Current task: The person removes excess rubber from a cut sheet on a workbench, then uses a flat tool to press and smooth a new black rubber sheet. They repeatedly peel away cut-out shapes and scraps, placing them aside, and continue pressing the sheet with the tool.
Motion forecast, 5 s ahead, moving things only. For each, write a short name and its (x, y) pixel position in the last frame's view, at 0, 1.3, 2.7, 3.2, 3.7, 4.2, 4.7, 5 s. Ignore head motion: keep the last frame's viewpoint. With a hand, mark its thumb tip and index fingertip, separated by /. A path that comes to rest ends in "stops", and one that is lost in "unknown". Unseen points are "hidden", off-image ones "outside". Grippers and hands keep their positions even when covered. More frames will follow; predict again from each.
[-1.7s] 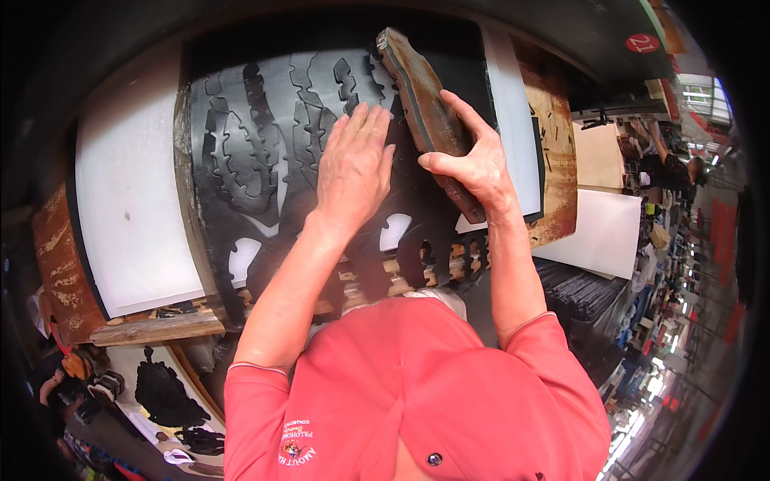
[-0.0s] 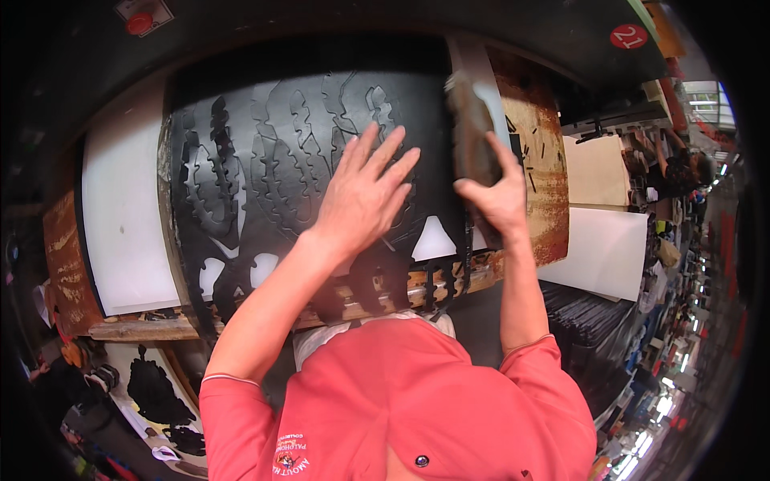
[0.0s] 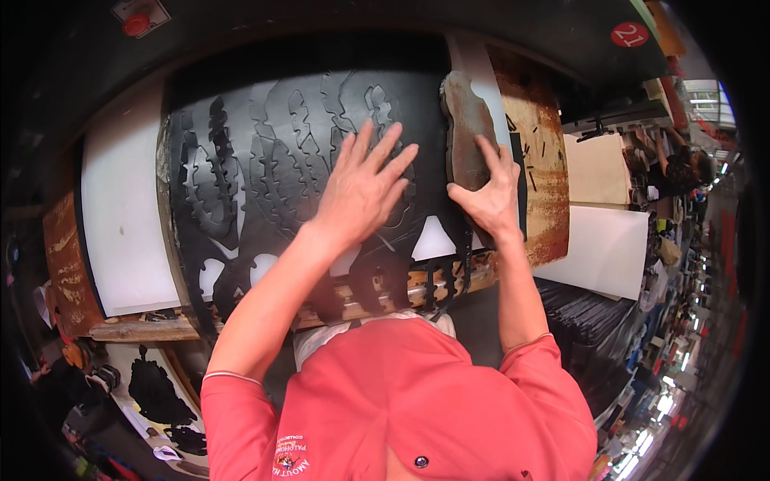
sole-shaped metal cutting die: (470, 142) (494, 161) (424, 117) (425, 127) (434, 134) (434, 156) stops
large black rubber sheet with cut-outs: (310, 186) (310, 186) (310, 186) (310, 186) (310, 186) (310, 205) (313, 216) (311, 204)
sliding wooden tray with white cutting board: (126, 216) (126, 216) (126, 216) (126, 216) (126, 216) (134, 256) (137, 274) (130, 272)
left hand: (399, 183)/(409, 154) (387, 168)/(391, 135) (381, 164)/(393, 137) (369, 170)/(391, 148) (357, 168)/(375, 149) (361, 289)/(369, 284) (365, 281)/(367, 277) (361, 272)/(363, 271)
right hand: (460, 182)/(487, 133) (473, 152)/(510, 126) (415, 157)/(453, 103) (425, 208)/(454, 159) (425, 214)/(457, 162) (426, 203)/(459, 160) (420, 190)/(450, 154) (448, 178)/(469, 158)

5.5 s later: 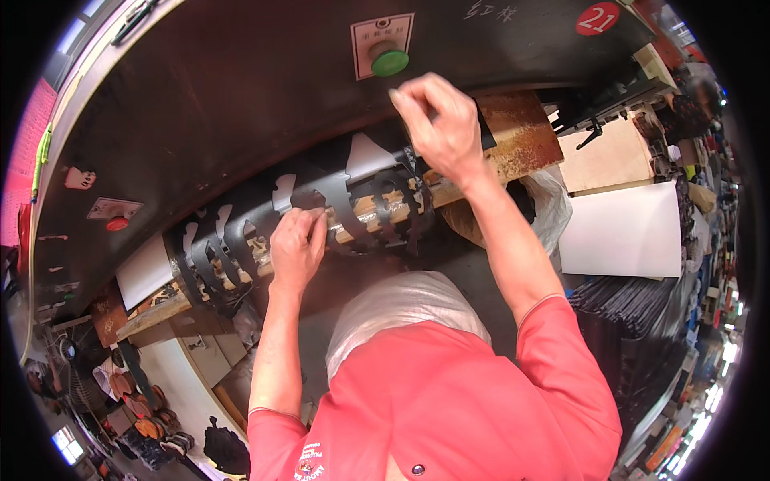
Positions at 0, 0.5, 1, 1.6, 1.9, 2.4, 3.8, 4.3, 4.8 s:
sole-shaped metal cutting die: hidden hidden hidden (341, 109) (345, 91) (374, 88) (422, 96) (418, 110) (418, 110)
large black rubber sheet with cut-outs: (301, 192) (304, 189) (294, 184) (278, 184) stops
sliding wooden tray with white cutting board: (144, 274) (147, 277) (142, 264) (145, 210) stops
left hand: (323, 217)/(320, 215) (329, 216)/(327, 213) (331, 219)/(329, 216) (299, 191)/(305, 186) (314, 115)/(314, 98) (317, 114)/(313, 99) (280, 70)/(307, 71) (305, 79)/(329, 76) (304, 97)/(304, 89)
right hand: (400, 97)/(409, 102) (419, 161)/(424, 162) (422, 167)/(425, 169) (352, 148)/(378, 119) (338, 133)/(364, 96) (371, 96)/(387, 79) (412, 122)/(433, 87) (314, 101)/(324, 83) (358, 72)/(358, 70)

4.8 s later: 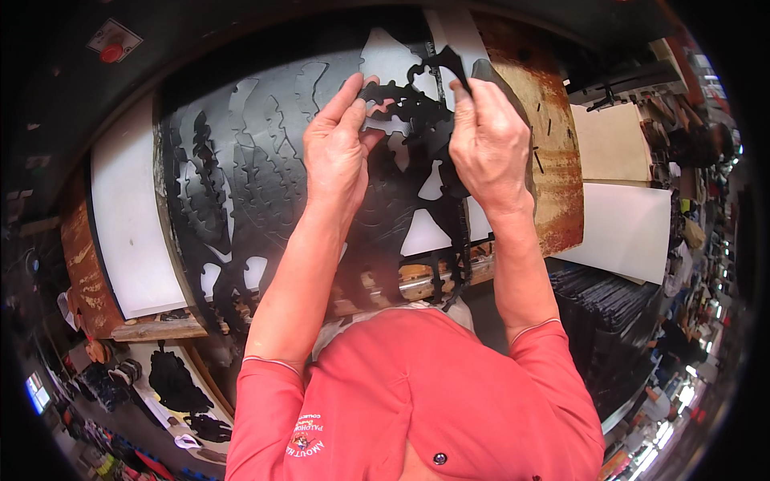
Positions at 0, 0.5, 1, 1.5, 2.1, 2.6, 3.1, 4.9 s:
ragged black rubber scrap: (423, 102) (401, 88) (451, 104) (620, 112) hidden hidden hidden hidden
notched black rubber loop: (397, 114) (392, 107) (391, 110) (424, 141) (413, 91) stops
bunch of notched black rubber cut-outs: hidden hidden hidden hidden (334, 166) (346, 169) (326, 172) (340, 88)
left hand: (364, 98)/(357, 76) (369, 89)/(371, 60) (318, 85)/(317, 63) (397, 39)/(374, 14) (323, 188)/(357, 178) (351, 196)/(376, 200) (332, 203)/(348, 189) (184, 218)/(172, 201)
right hand: (458, 92)/(456, 87) (402, 114)/(412, 98) (511, 96)/(492, 80) (649, 115)/(647, 95) (389, 221)/(359, 183) (386, 226)/(366, 189) (337, 227)/(317, 193) (333, 154)/(333, 149)

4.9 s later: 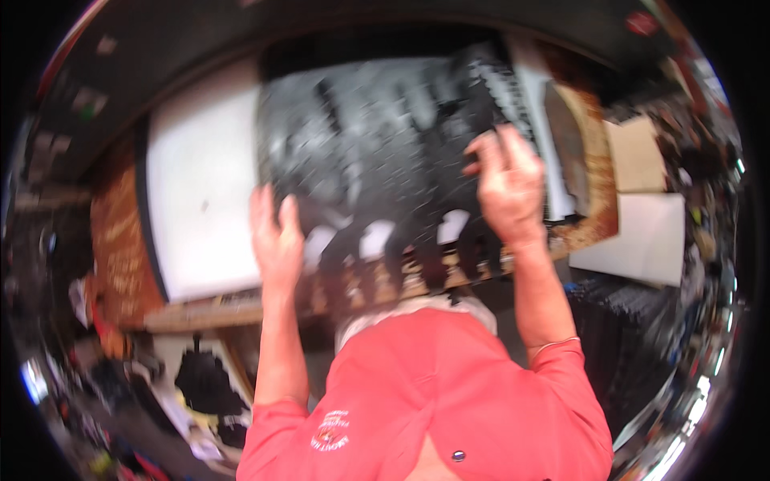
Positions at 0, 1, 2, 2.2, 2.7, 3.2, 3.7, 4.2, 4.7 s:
bunch of notched black rubber cut-outs: (481, 102) (283, 137) (309, 128) (314, 127) (306, 120) (367, 70) (329, 78) (313, 82) (333, 88)
notched black rubber loop: (313, 150) (278, 167) (303, 153) (304, 153) (310, 150) (302, 147) (312, 117) (309, 85) (327, 92)
left hand: (293, 200)/(273, 184) (266, 164)/(283, 164) (320, 167)/(297, 145) (316, 167)/(301, 143) (306, 162)/(307, 162) (287, 165)/(297, 158) (315, 134)/(291, 110) (331, 117)/(326, 99) (333, 118)/(359, 109)
right hand: (473, 150)/(470, 147) (309, 192)/(302, 171) (329, 157)/(327, 165) (332, 152)/(324, 157) (326, 148)/(329, 154) (394, 65)/(397, 69) (375, 99)/(368, 94) (357, 121)/(349, 109) (351, 123)/(359, 118)

